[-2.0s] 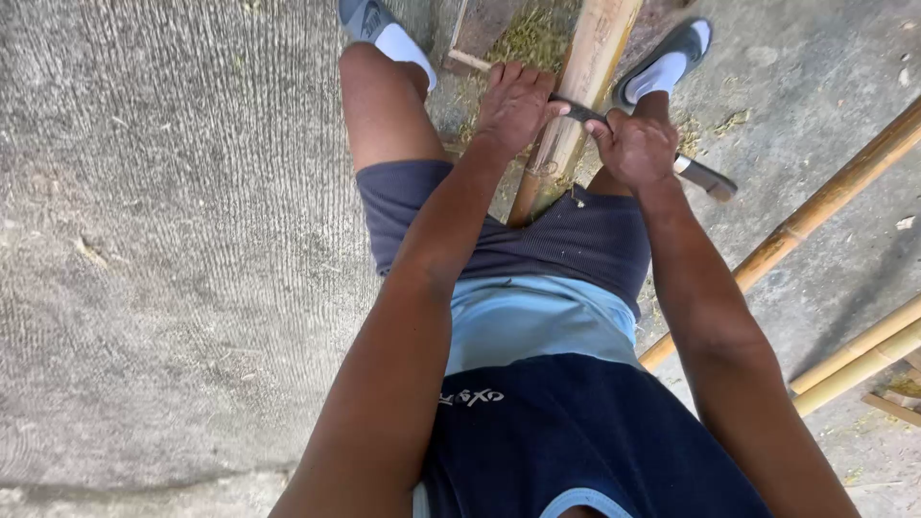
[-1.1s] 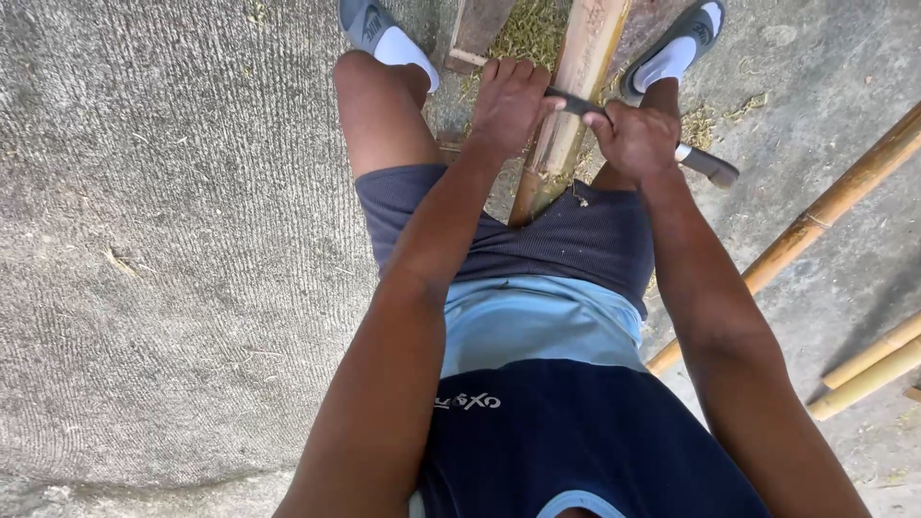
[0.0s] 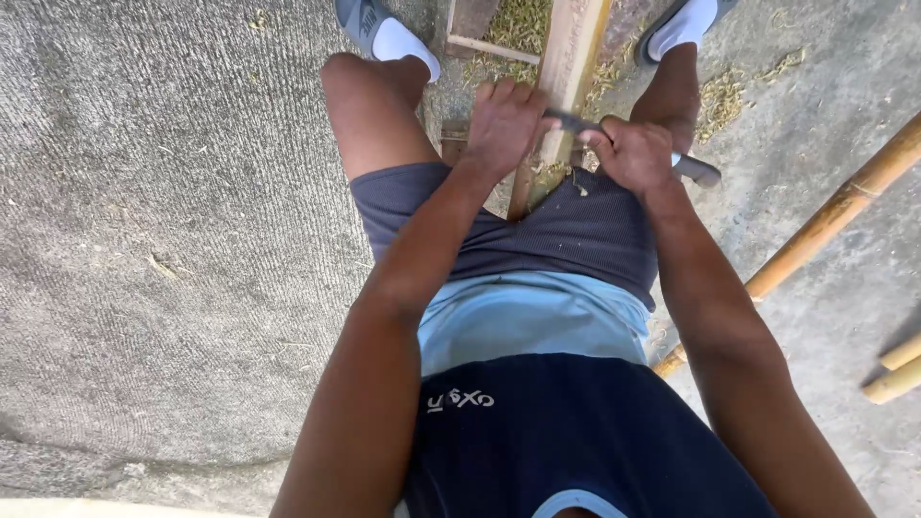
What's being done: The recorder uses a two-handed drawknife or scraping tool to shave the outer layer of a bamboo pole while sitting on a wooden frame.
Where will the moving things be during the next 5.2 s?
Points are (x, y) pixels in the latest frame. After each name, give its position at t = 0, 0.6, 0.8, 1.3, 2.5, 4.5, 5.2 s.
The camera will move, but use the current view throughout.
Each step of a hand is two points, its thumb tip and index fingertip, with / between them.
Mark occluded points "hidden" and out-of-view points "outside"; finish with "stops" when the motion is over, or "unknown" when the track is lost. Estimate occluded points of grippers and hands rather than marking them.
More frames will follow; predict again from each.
long knife with dark handle: (583, 125) (590, 131) (585, 150) (592, 135) (595, 109) outside outside
left hand: (557, 128)/(536, 115) (564, 126)/(546, 105) (552, 149)/(535, 132) (561, 130)/(544, 115) (556, 101)/(535, 83) outside outside
right hand: (581, 134)/(606, 144) (583, 138)/(610, 153) (582, 157)/(608, 166) (591, 142)/(615, 156) (586, 115)/(613, 121) outside (581, 3)/(599, 23)

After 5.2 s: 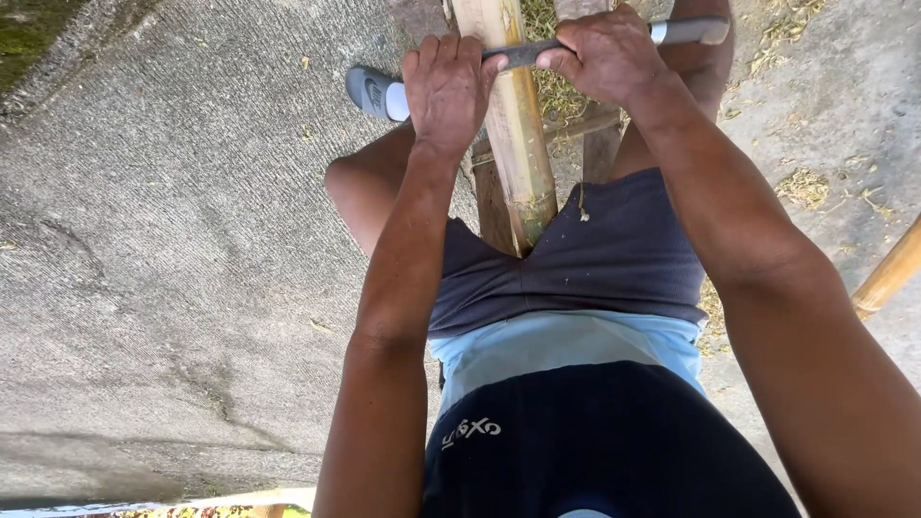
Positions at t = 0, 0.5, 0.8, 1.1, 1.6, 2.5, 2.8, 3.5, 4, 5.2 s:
long knife with dark handle: (547, 50) (567, 105) (584, 169) (564, 58) outside (569, 89) (582, 142) outside (561, 44) (574, 150)
left hand: (506, 61)/(475, 57) (530, 117)/(500, 113) (542, 187)/(518, 184) (529, 66)/(493, 67) outside (533, 103)/(504, 107) (543, 163)/(521, 163) outside (533, 40)/(503, 34) (542, 147)/(517, 146)
right hand: (535, 62)/(573, 57) (557, 115)/(590, 108) (576, 178)/(599, 167) (557, 70)/(592, 70) outside (559, 103)/(590, 96) (579, 153)/(601, 137) (559, 12)/outside (551, 59)/(587, 63) (574, 161)/(598, 158)

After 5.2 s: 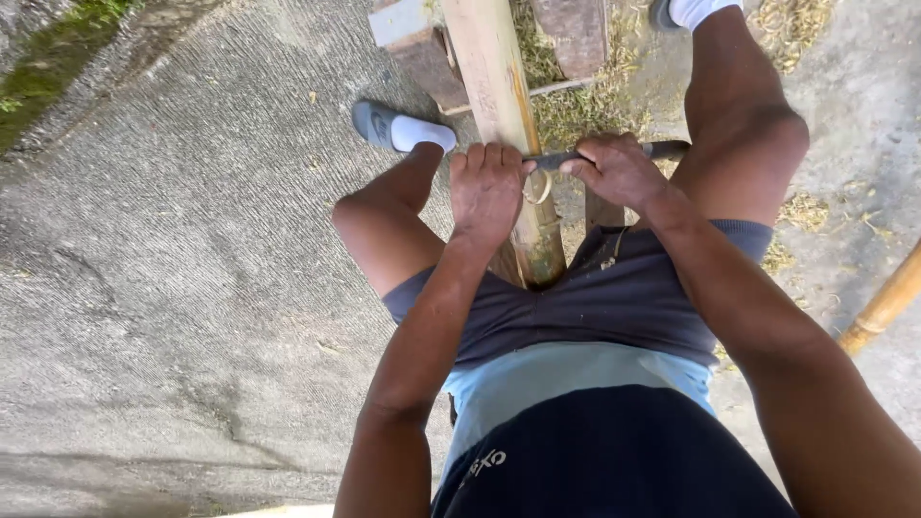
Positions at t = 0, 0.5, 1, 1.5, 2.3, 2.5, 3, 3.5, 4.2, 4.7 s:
long knife with dark handle: (561, 158) (555, 205) (517, 25) (522, 72) (521, 68) (534, 136) (520, 86) (512, 27) (544, 199) (512, 50)
left hand: (528, 158)/(504, 157) (529, 220)/(506, 222) (478, 23)/(445, 21) (486, 83)/(458, 84) (482, 82)/(455, 82) (498, 156)/(473, 161) (491, 86)/(465, 88) unknown
right hand: (563, 168)/(588, 164) (562, 206)/(578, 202) (513, 35)/(551, 40) (519, 87)/(562, 79) (521, 80)/(555, 79) (533, 150)/(565, 146) (520, 94)/(553, 102) (509, 43)/(528, 29) (550, 199)/(573, 197) (515, 60)/(537, 74)

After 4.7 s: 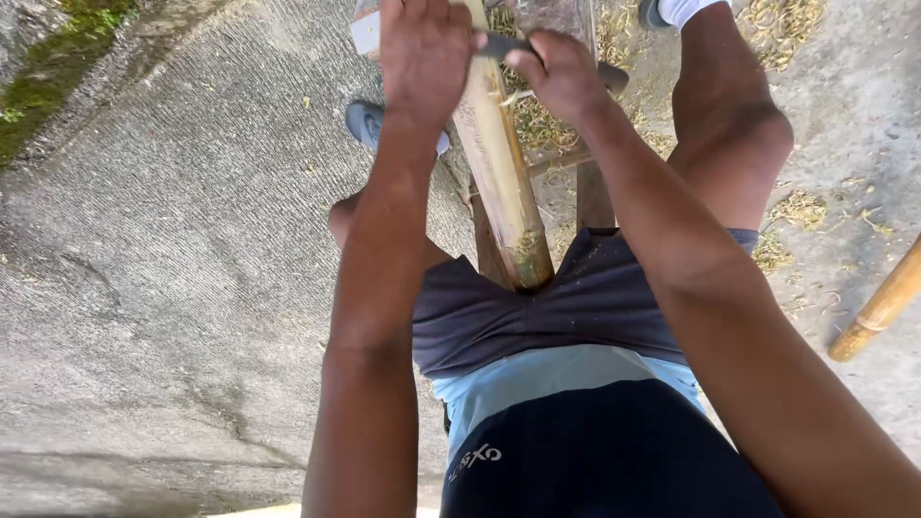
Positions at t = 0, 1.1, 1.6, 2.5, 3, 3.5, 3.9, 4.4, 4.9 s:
long knife with dark handle: (507, 46) (537, 192) (504, 30) (521, 116) (520, 158) (490, 24) (517, 132) (504, 57) (513, 93)
left hand: (485, 31)/(456, 31) (512, 196)/(491, 198) (468, 18)/(464, 17) (489, 107)/(475, 99) (490, 156)/(479, 154) unknown
right hand: (510, 57)/(533, 70) (544, 189)/(564, 190) (505, 41)/(526, 57) (519, 123)/(540, 140) (526, 163)/(546, 166) (491, 34)/(512, 33) (522, 139)/(543, 147) (508, 72)/(524, 82) (511, 104)/(528, 116)

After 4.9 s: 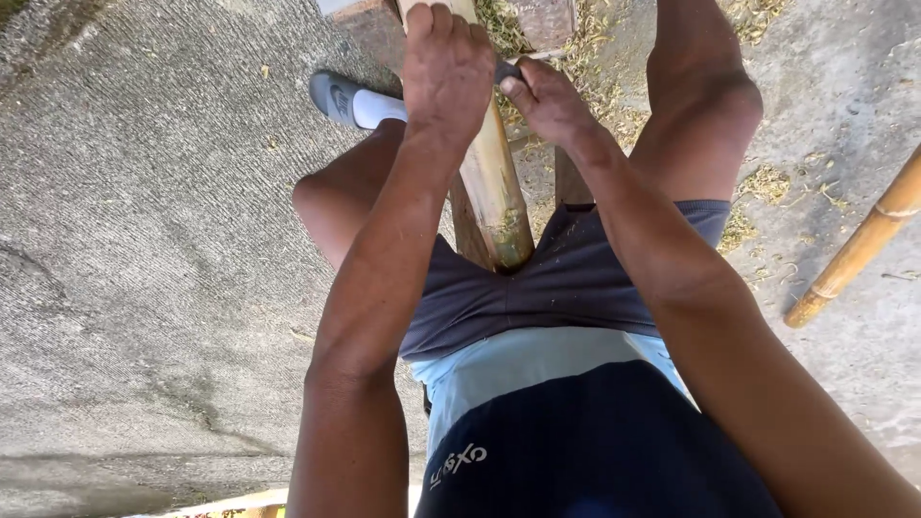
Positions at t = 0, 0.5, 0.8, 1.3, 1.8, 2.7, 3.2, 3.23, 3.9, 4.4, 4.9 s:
long knife with dark handle: (505, 70) (527, 194) (520, 136) (504, 68) (528, 190) (522, 142) (508, 152) (508, 141) (515, 140) (512, 142) (516, 150)
left hand: (470, 60)/(461, 49) (511, 198)/(489, 197) (498, 135)/(479, 136) (474, 59)/(454, 59) (505, 191)/(487, 193) (488, 142)/(480, 127) (487, 156)/(468, 158) (487, 146)/(467, 148) (490, 153)/(468, 155) (487, 151)/(465, 152) (489, 167)/(467, 167)
right hand: (502, 82)/(519, 96) (533, 199)/(551, 195) (525, 142)/(542, 142) (505, 79)/(520, 83) (535, 192)/(547, 183) (520, 151)/(531, 155) (521, 158)/(537, 160) (518, 148)/(538, 148) (523, 149)/(545, 147) (523, 145)/(544, 145) (532, 158)/(550, 159)

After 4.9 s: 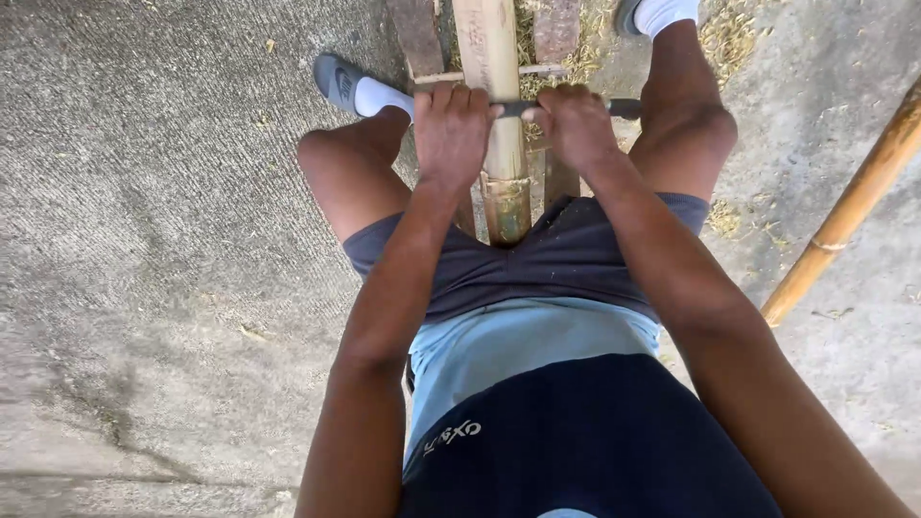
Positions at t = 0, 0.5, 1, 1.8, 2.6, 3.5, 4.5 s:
long knife with dark handle: (521, 108) (518, 110) (527, 98) outside outside outside outside
pale scraped bamboo pole: (491, 72) (491, 72) (491, 72) (491, 72) outside outside outside
left hand: (499, 116)/(478, 115) (482, 124)/(461, 129) (487, 116)/(464, 121) outside (533, 52)/(452, 19) (504, 26)/outside outside
right hand: (532, 122)/(547, 125) (522, 112)/(538, 117) (534, 103)/(552, 109) outside outside outside outside

